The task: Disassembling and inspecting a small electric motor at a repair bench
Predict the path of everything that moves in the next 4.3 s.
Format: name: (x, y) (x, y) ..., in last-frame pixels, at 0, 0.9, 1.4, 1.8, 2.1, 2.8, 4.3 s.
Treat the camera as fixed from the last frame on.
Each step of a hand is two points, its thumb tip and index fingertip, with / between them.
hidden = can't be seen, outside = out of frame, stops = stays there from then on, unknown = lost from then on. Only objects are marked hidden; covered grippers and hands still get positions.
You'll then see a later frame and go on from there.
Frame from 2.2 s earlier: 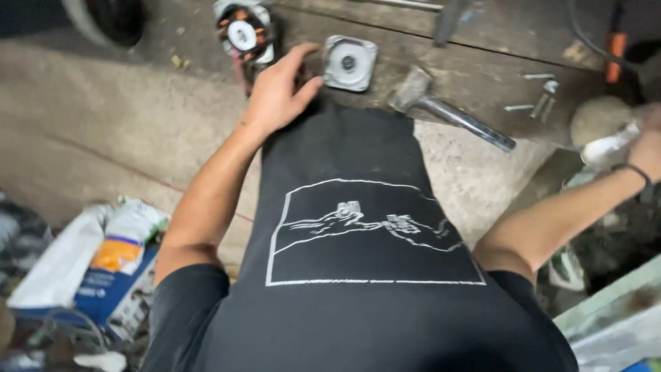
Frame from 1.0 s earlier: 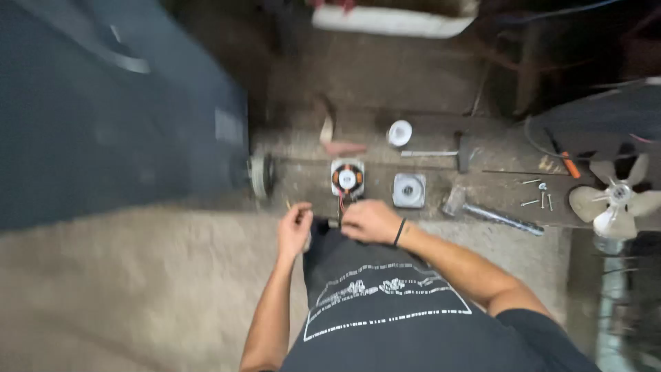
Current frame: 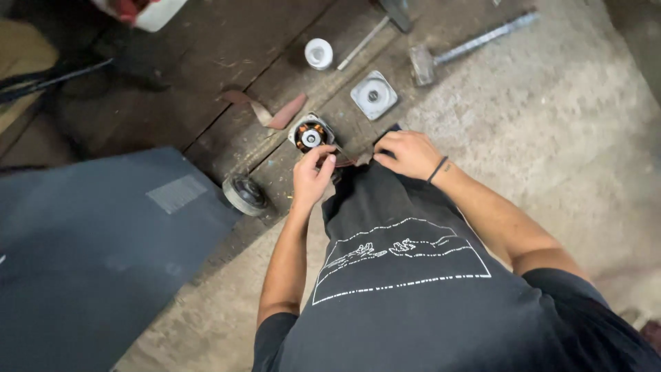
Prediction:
gray metal motor end cover: (374, 95) (371, 101) (367, 91) (381, 110) (371, 117) (321, 140) (336, 100)
red motor wires: (344, 161) (344, 161) (344, 161) (344, 161) (347, 163) (354, 169) (376, 153)
left hand: (331, 157)/(333, 148) (389, 121)/(365, 121) (368, 112)/(356, 114) (366, 128)/(354, 120) (340, 152)/(317, 151) (324, 153)/(321, 152) (407, 154)/(386, 155)
right hand: (376, 156)/(378, 152) (376, 86)/(364, 81) (372, 60)/(363, 68) (396, 84)/(361, 111) (389, 135)/(352, 110) (344, 143)/(305, 145) (347, 114)/(326, 106)

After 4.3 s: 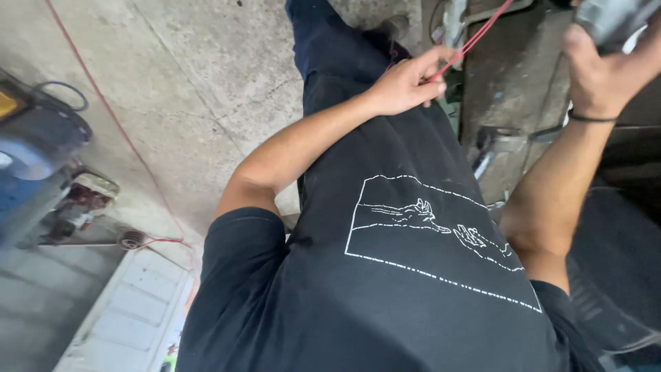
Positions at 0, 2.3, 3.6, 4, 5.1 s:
gray metal motor end cover: (611, 21) (330, 110) (267, 134) (327, 146) (467, 167)
red motor wires: (470, 43) hidden hidden hidden outside
small black rubber grommet: hidden hidden (180, 112) (273, 128) (450, 136)
right hand: (568, 25)/outside (327, 123)/(330, 97) (309, 150)/(252, 83) (368, 164)/(321, 100) (506, 166)/(450, 143)

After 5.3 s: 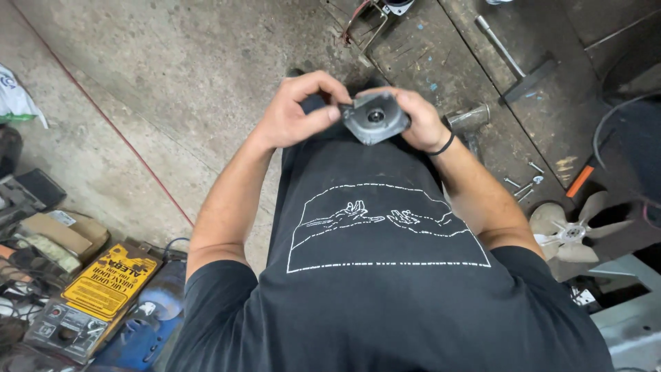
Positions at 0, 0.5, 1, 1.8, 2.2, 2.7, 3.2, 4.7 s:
gray metal motor end cover: (376, 118) (348, 89) (302, 94) (271, 92) (301, 95) (320, 90) stops
red motor wires: (354, 19) (354, 19) (354, 19) (342, 43) (365, 53) (371, 50) (352, 57) (345, 39)
small black rubber grommet: (346, 106) (312, 59) (300, 44) (276, 45) (328, 60) (341, 52) stops
left hand: (341, 109)/(345, 98) (309, 64)/(310, 56) (296, 49)/(299, 45) (271, 49)/(273, 44) (320, 59)/(322, 55) (335, 53)/(335, 48) (341, 56)/(341, 50) (344, 61)/(352, 39)
right hand: (398, 94)/(361, 92) (353, 80)/(357, 60) (329, 73)/(328, 75) (315, 72)/(316, 76) (336, 63)/(340, 53) (357, 65)/(361, 50) (352, 73)/(350, 63) (346, 67)/(350, 67)

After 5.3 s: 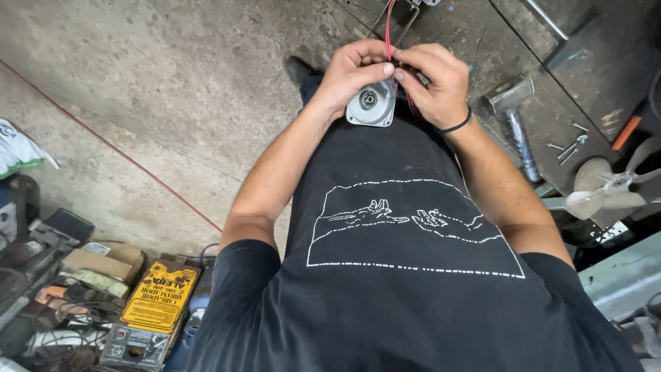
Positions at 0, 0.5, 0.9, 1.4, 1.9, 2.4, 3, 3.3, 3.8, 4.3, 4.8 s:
gray metal motor end cover: (370, 101) (369, 101) (370, 101) (381, 100) (382, 99) (383, 99) (389, 99) (395, 95) (391, 94) (394, 86) (399, 70)
red motor wires: (389, 54) (383, 62) (383, 65) (394, 94) (395, 94) (393, 92) (398, 92) (402, 88) (392, 76) (391, 73) (413, 69)
small black rubber grommet: (395, 63) (381, 61) hidden hidden hidden hidden hidden hidden hidden hidden hidden
left hand: (393, 71)/(395, 54) (379, 58)/(386, 45) (363, 43)/(378, 37) (372, 24)/(388, 8) (373, 21)/(387, 7) (382, 24)/(382, 2) (386, 18)/outside (387, 32)/(385, 2) (390, 56)/(384, 24) (386, 46)/(397, 27) (386, 100)/(387, 31)
right hand: (395, 69)/(396, 56) (386, 62)/(386, 59) (386, 66)/(385, 62) (388, 66)/(384, 62) (388, 67)/(386, 64) (384, 66)/(390, 59) (386, 72)/(392, 65) (389, 69)/(396, 61) (391, 60)/(396, 57) (393, 120)/(398, 84) (416, 80)/(419, 72)

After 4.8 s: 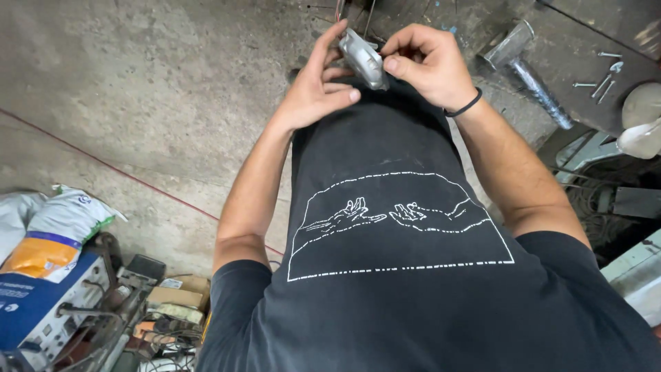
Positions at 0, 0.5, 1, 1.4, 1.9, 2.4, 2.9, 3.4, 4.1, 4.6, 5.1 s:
gray metal motor end cover: (362, 59) (356, 53) (349, 68) (345, 76) (344, 78) (330, 72) (337, 81) (338, 108) (342, 53) stops
red motor wires: (378, 54) (361, 56) (341, 66) (347, 74) (346, 70) (339, 60) (352, 55) (362, 47) (365, 39) (373, 38) (371, 39)
small black rubber grommet: hidden (338, 36) (333, 48) (333, 46) (333, 43) (333, 41) (352, 44) (364, 45) (366, 38) stops
left hand: (358, 91)/(341, 25) (369, 86)/(333, 11) (349, 84)/(316, 20) (336, 57)/(340, 41) (329, 45)/(341, 42) (308, 47)/(322, 45) (335, 41)/(343, 49) (357, 73)/(348, 80) (350, 83)/(365, 32) (347, 79)/(360, 34) (345, 77)/(353, 46)
right hand: (383, 64)/(386, 55) (379, 67)/(379, 54) (364, 82)/(359, 74) (359, 72)/(358, 63) (341, 45)/(341, 40) (338, 39)/(340, 36) (356, 42)/(355, 39) (370, 35)/(362, 39) (367, 35)/(364, 33) (369, 32)/(369, 29) (368, 31)/(369, 28)

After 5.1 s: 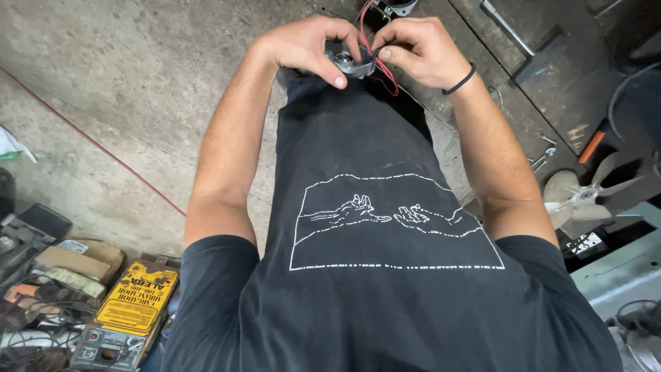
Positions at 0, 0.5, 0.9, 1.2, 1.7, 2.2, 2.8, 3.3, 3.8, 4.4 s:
gray metal motor end cover: (348, 60) (348, 58) (346, 58) (348, 49) (357, 23) (389, 12) (388, 19) (387, 11) (386, 2) (389, 5)
red motor wires: (376, 59) (376, 59) (375, 60) (375, 62) (386, 57) (389, 82) (377, 55) (369, 49) (366, 36) hidden
left hand: (342, 86)/(357, 59) (344, 84)/(357, 57) (343, 83)/(355, 58) (352, 74)/(353, 44) (373, 31)/(356, 13) (378, 26)/outside (366, 43)/outside unknown
right hand: (375, 51)/(377, 49) (375, 51)/(375, 49) (375, 52)/(374, 50) (372, 56)/(373, 52) (365, 62)/(385, 44) (389, 37)/(389, 42) (378, 56)/(375, 58) (369, 68)/(363, 58) (361, 61)/(359, 54) (370, 30)/(364, 40)

